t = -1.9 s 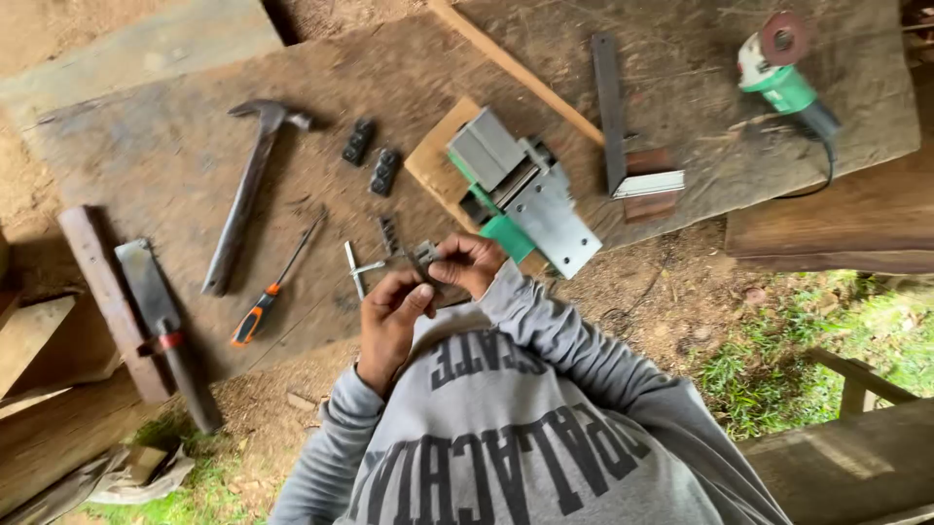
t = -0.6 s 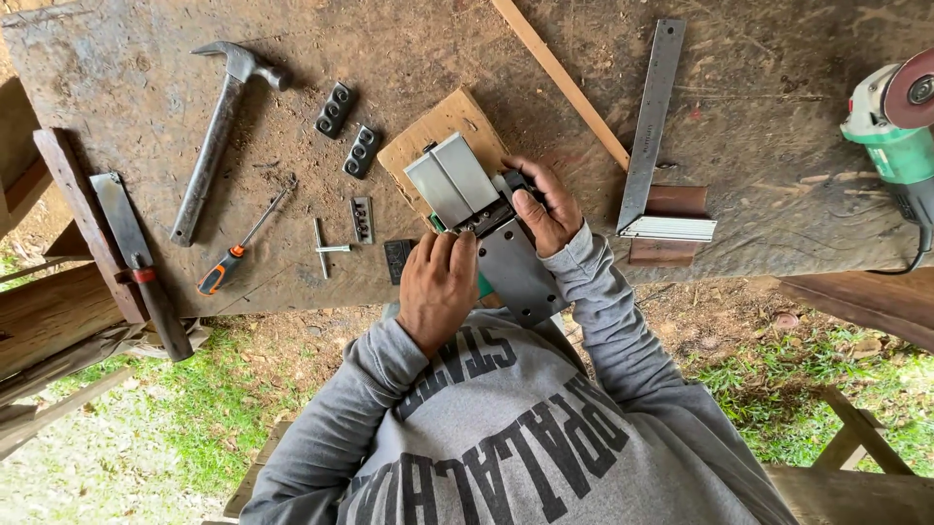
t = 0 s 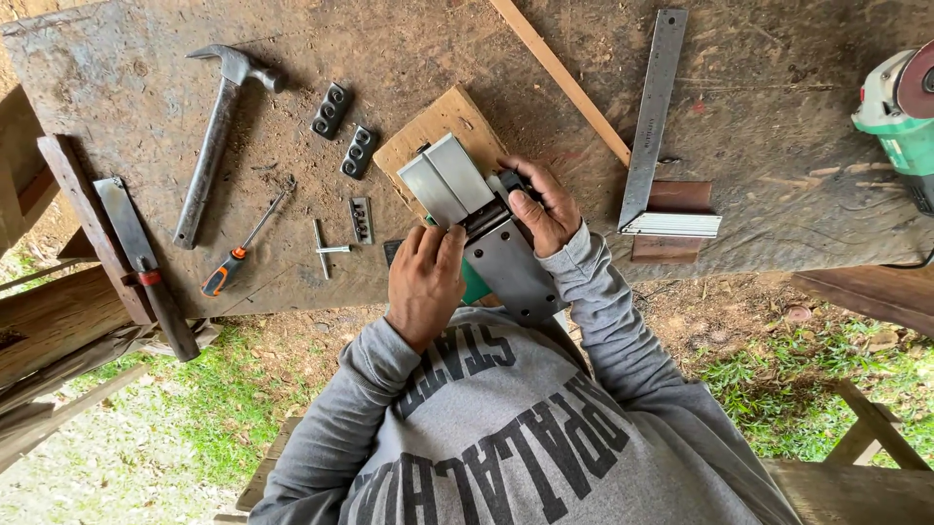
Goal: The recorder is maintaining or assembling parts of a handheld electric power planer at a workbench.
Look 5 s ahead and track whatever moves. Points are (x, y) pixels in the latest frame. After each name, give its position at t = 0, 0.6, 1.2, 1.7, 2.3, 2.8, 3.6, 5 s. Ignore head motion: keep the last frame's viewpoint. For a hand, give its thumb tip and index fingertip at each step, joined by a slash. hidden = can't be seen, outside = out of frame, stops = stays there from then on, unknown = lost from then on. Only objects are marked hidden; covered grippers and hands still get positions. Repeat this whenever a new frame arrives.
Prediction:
black three-hole clamp plate: (358, 152) (358, 152) (358, 152) (358, 152) (358, 152) (363, 154) (409, 233) (456, 228)
left hand: (457, 253)/(458, 224) (463, 253)/(471, 223) (458, 262)/(474, 230) (460, 262)/(471, 225) (363, 235)/(344, 213) (362, 170)/(355, 168) (397, 253)/(385, 246) (457, 248)/(437, 230)

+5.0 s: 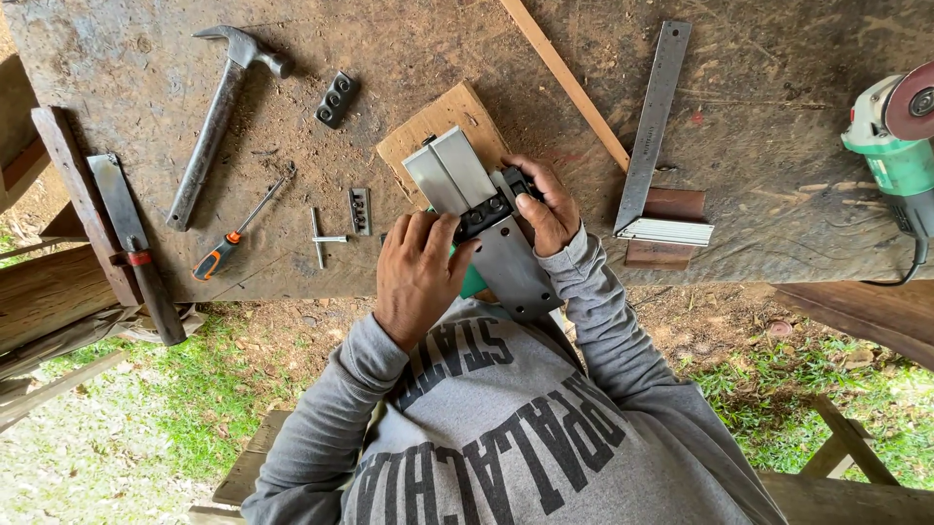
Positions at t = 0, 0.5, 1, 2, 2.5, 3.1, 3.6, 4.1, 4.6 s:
left hand: (475, 240)/(455, 220) (487, 229)/(479, 209) (476, 232)/(481, 207) (499, 223)/(498, 193) (502, 215)/(496, 195) (500, 217)/(493, 194) (490, 224)/(483, 200) (475, 225)/(476, 206) (465, 232)/(450, 214)

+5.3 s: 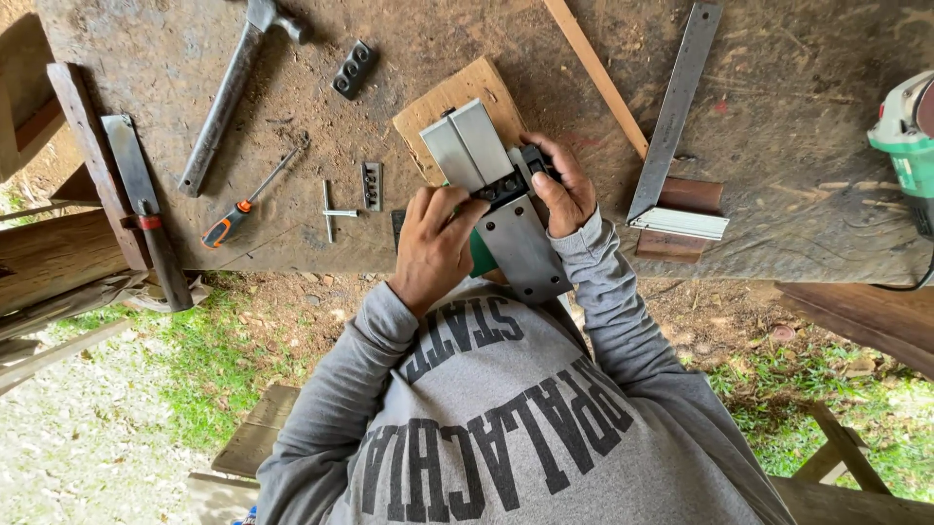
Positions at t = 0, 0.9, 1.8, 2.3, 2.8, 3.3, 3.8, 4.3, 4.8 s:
green and silver electric planer: (495, 201) (497, 205) (507, 211) (515, 210) (514, 214) (512, 214) (512, 209) (517, 217) (516, 217)
silver T-handle wrench: (330, 213) (331, 207) (530, 213) (562, 213) (569, 209) (532, 219) (542, 209) (544, 215) (558, 201)
left hand: (468, 217)/(476, 200) (327, 194)/(318, 205) (495, 217)/(492, 206) (538, 217)/(537, 208) (550, 223)/(561, 195) (543, 218)/(518, 176) (538, 209)/(478, 133) (536, 212)/(485, 138) (540, 212)/(485, 140)
right hand: (539, 173)/(530, 135) (540, 167)/(534, 138) (532, 189)/(535, 157) (515, 202)/(515, 179) (520, 201)/(520, 187) (516, 201)/(520, 189) (513, 198)/(527, 180) (505, 198)/(508, 180) (512, 207)/(515, 198)

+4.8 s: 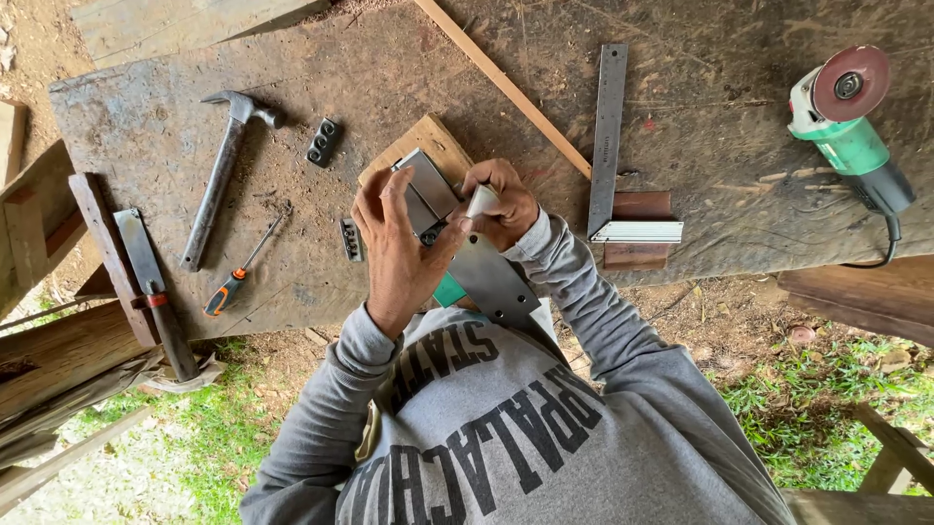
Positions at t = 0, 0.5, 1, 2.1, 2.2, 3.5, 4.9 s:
silver T-handle wrench: (474, 210) (467, 231) (475, 227) (475, 225) (481, 233) (481, 227) (447, 218)
left hand: (469, 225)/(406, 170) (471, 225)/(412, 173) (470, 228)/(414, 175) (453, 242)/(464, 212) (461, 245)/(468, 219) (514, 257)/(491, 223) (438, 240)/(434, 226)
right hand: (456, 229)/(456, 219) (457, 226)/(473, 211) (460, 228)/(455, 223) (452, 221)/(456, 211) (454, 224)/(458, 215) (461, 210)/(486, 208) (443, 240)/(438, 211)

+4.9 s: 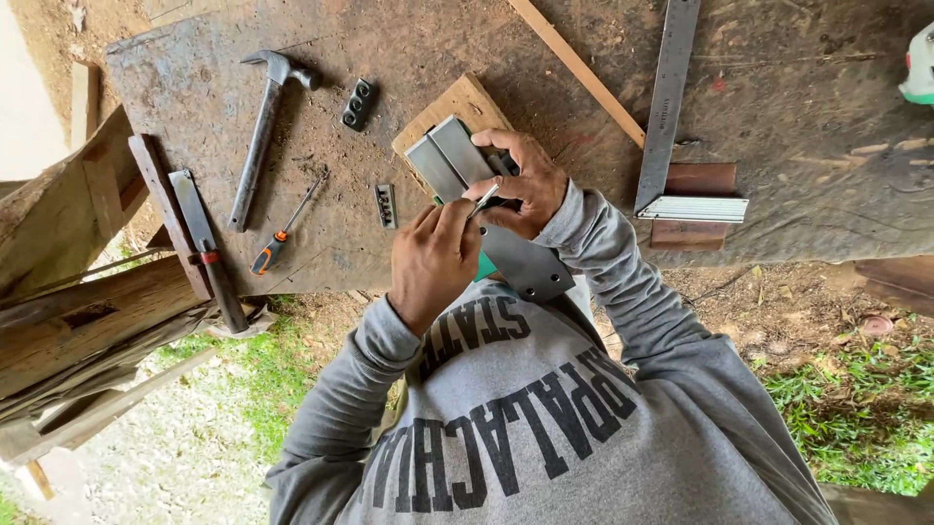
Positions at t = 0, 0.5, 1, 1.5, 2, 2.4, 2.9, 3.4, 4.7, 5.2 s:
green and silver electric planer: (489, 211) (488, 216) (487, 224) (486, 203) (476, 210) (483, 206) (480, 194) (490, 189) (520, 192) (523, 191)
silver T-handle wrench: (483, 200) (477, 204) (477, 209) (473, 207) (460, 209) (459, 199) (456, 192) (474, 184) (508, 176) (505, 193)
left hand: (472, 223)/(468, 209) (482, 221)/(465, 214) (476, 235)/(463, 209) (555, 250)/(561, 218) (616, 304)/(617, 284) (624, 299)/(650, 271) (626, 325)/(657, 309) (615, 281)/(631, 258) (506, 193)/(522, 178) (486, 192)/(501, 174)
right hand: (478, 222)/(473, 191) (478, 218)/(470, 200) (474, 227)/(480, 205) (474, 210)/(467, 198) (478, 201)/(470, 199) (471, 195)/(466, 188) (467, 187)/(462, 173) (475, 189)/(477, 168) (495, 188)/(496, 174) (498, 190)/(498, 174)

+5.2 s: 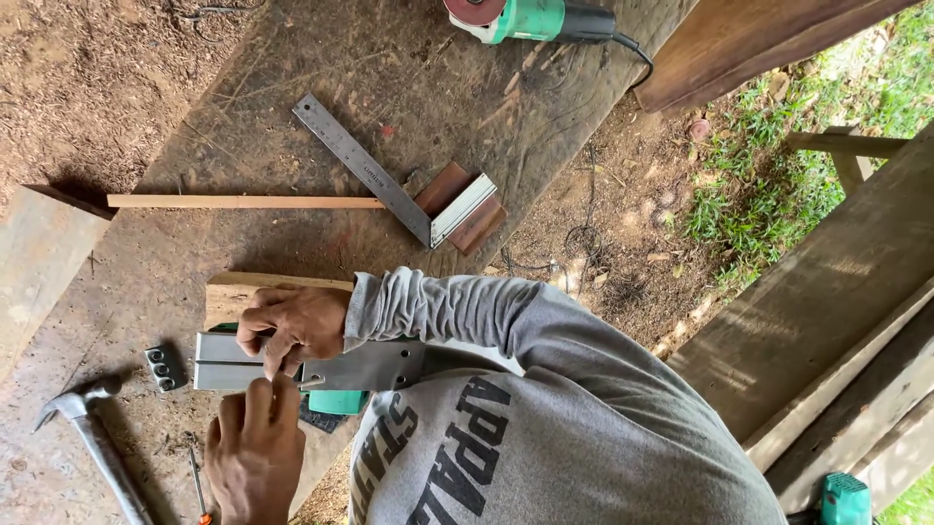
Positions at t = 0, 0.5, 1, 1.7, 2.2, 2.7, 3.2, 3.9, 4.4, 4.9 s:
green and silver electric planer: (308, 365) (307, 365) (314, 382) (316, 384) (319, 385) (317, 381) (317, 384) (322, 385) (331, 386) (337, 386)
silver T-handle wrench: (295, 382) (283, 381) (283, 392) (267, 390) (302, 402) (302, 402) (305, 402) (284, 394) (316, 398) (324, 401)
left hand: (278, 399)/(272, 379) (283, 397)/(272, 377) (291, 406)/(276, 398) (293, 412)/(288, 396) (290, 414)/(283, 394) (286, 411)/(280, 391) (292, 417)/(272, 393) (304, 396)/(272, 389) (313, 405)/(305, 390) (311, 415)/(305, 391)
right hand: (292, 383)/(276, 378) (286, 386)/(278, 381) (294, 392)/(282, 392) (297, 397)/(286, 389) (299, 394)/(293, 388) (300, 395)/(288, 391) (306, 397)/(288, 386) (313, 395)/(297, 386) (318, 382)/(299, 390) (322, 386)/(310, 383)

